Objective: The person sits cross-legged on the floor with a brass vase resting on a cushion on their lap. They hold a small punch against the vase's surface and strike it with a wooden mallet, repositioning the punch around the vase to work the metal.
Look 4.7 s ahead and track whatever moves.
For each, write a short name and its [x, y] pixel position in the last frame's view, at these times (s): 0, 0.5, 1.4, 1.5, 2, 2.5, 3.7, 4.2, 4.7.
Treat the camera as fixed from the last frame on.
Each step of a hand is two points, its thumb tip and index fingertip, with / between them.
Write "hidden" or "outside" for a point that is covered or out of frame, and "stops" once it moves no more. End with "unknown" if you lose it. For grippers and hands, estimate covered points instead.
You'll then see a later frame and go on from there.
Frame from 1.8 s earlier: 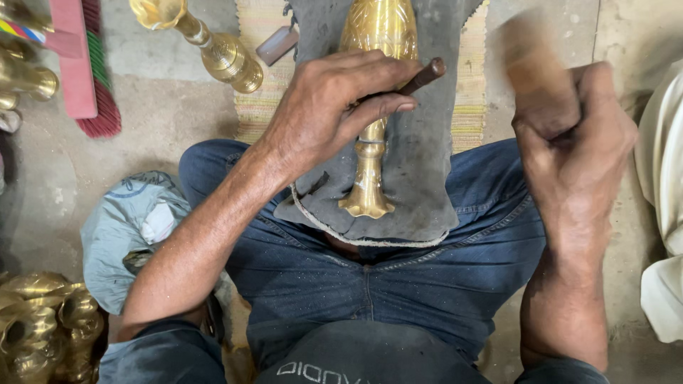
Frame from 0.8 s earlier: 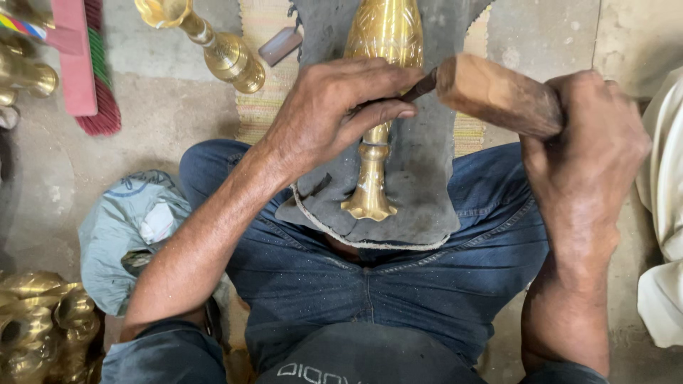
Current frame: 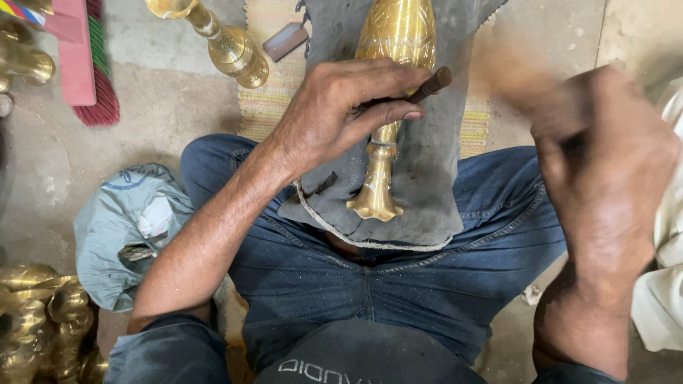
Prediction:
wooden mallet: [536, 92] [518, 99] [515, 102] [565, 80] [508, 107] [507, 109] [492, 101] [466, 70] [463, 60]
small metal punch: [426, 89] [424, 93] [418, 96] [419, 94] [413, 103] [413, 106] [364, 87] [370, 90] [382, 86]
left hand: [412, 121]/[428, 80] [412, 121]/[426, 80] [406, 123]/[419, 84] [406, 121]/[418, 83] [401, 126]/[415, 88] [401, 129]/[415, 91] [370, 110]/[360, 73] [373, 110]/[369, 73] [382, 111]/[376, 72]
right hand: [554, 129]/[583, 111] [559, 136]/[584, 119] [567, 136]/[582, 118] [567, 140]/[583, 118] [564, 144]/[584, 114] [552, 133]/[574, 121] [465, 134]/[497, 123] [481, 101]/[500, 64] [492, 89]/[511, 56]

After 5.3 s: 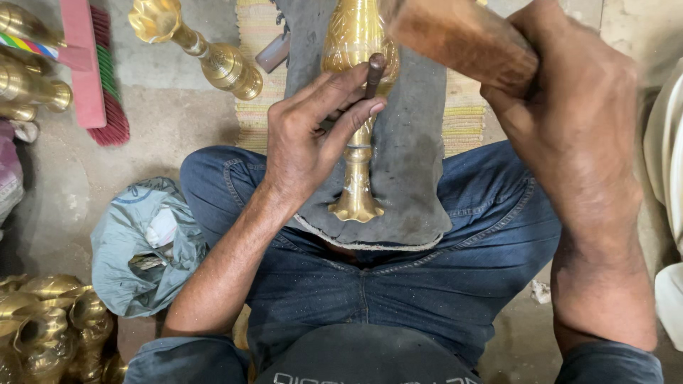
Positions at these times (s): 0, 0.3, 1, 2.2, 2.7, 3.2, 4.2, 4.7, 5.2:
wooden mallet: [470, 43] [450, 60] [465, 51] [458, 51] [468, 40] [464, 45] [476, 21] [458, 30] [466, 25]
right hand: [502, 85]/[520, 64] [505, 84]/[522, 58] [498, 82]/[524, 60] [509, 71]/[524, 44] [516, 73]/[540, 45] [521, 66]/[528, 33] [509, 66]/[518, 14] [513, 68]/[525, 42] [508, 64]/[509, 17]

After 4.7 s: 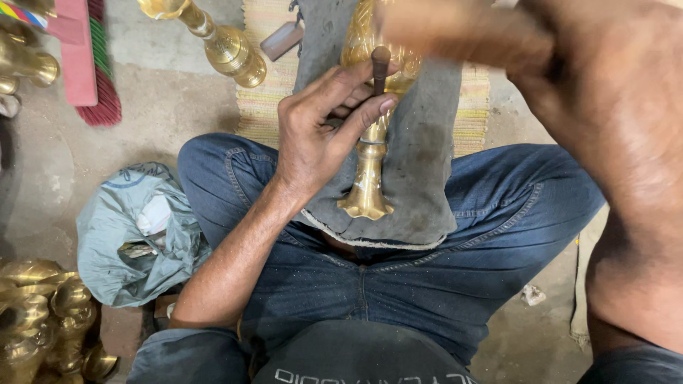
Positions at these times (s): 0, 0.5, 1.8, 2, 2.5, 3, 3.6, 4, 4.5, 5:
wooden mallet: [472, 32] [480, 28] [455, 49] [475, 20] [458, 31] [451, 47] [474, 23] [455, 29] [491, 20] [461, 23]
right hand: [522, 74]/[537, 49] [518, 69]/[524, 23] [529, 75]/[538, 54] [526, 61]/[536, 37] [520, 70]/[525, 48] [523, 72]/[531, 45] [522, 67]/[538, 35] [515, 70]/[534, 36] [528, 62]/[541, 30] [507, 61]/[518, 17]

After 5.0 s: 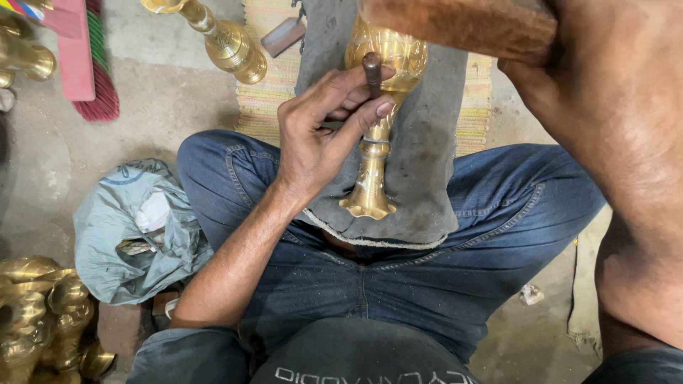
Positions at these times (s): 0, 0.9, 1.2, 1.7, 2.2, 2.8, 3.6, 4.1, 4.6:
wooden mallet: [465, 21] [457, 27] [442, 47] [463, 19] [485, 18] [452, 23] [467, 14] [433, 12] [467, 20]
small metal punch: [374, 82] [373, 81] [373, 89] [372, 82] [373, 81] [373, 83] [329, 133] [335, 111] [384, 71]
left hand: [385, 108]/[379, 70] [385, 108]/[381, 68] [384, 108]/[378, 72] [383, 108]/[373, 75] [383, 108]/[378, 71] [384, 109]/[376, 75] [357, 135]/[343, 126] [350, 116]/[336, 92] [391, 105]/[391, 69]
right hand: [510, 61]/[523, 17] [497, 64]/[513, 19] [510, 60]/[518, 28] [512, 62]/[525, 22] [512, 60]/[529, 24] [506, 64]/[517, 18] [422, 56]/outside [380, 49]/outside [444, 56]/outside

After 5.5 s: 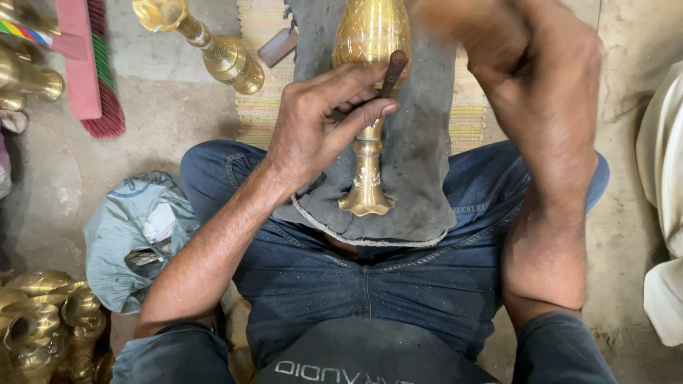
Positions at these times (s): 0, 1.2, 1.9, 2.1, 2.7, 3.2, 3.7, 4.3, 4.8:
wooden mallet: [476, 23] [510, 26] [456, 43] [446, 47] [512, 22] [461, 45] [519, 31] [483, 48] [518, 33]
right hand: [478, 50]/[496, 29] [494, 60]/[503, 28] [507, 54]/[514, 23] [495, 62]/[505, 42] [487, 61]/[517, 31] [492, 54]/[512, 28] [518, 69]/[538, 52] [509, 71]/[527, 48] [503, 68]/[526, 54]

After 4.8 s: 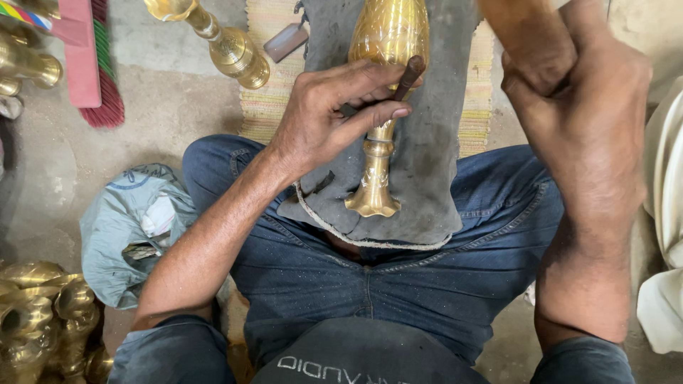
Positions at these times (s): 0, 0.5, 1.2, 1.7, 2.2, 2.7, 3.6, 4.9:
wooden mallet: [530, 38] [477, 57] [481, 56] [507, 40] [518, 28] [479, 60] [519, 29] [475, 50]
right hand: [513, 73]/[538, 60] [520, 78]/[547, 61] [513, 78]/[536, 53] [528, 76]/[555, 59] [523, 75]/[544, 43] [512, 65]/[539, 58] [524, 64]/[541, 40] [520, 67]/[546, 51]

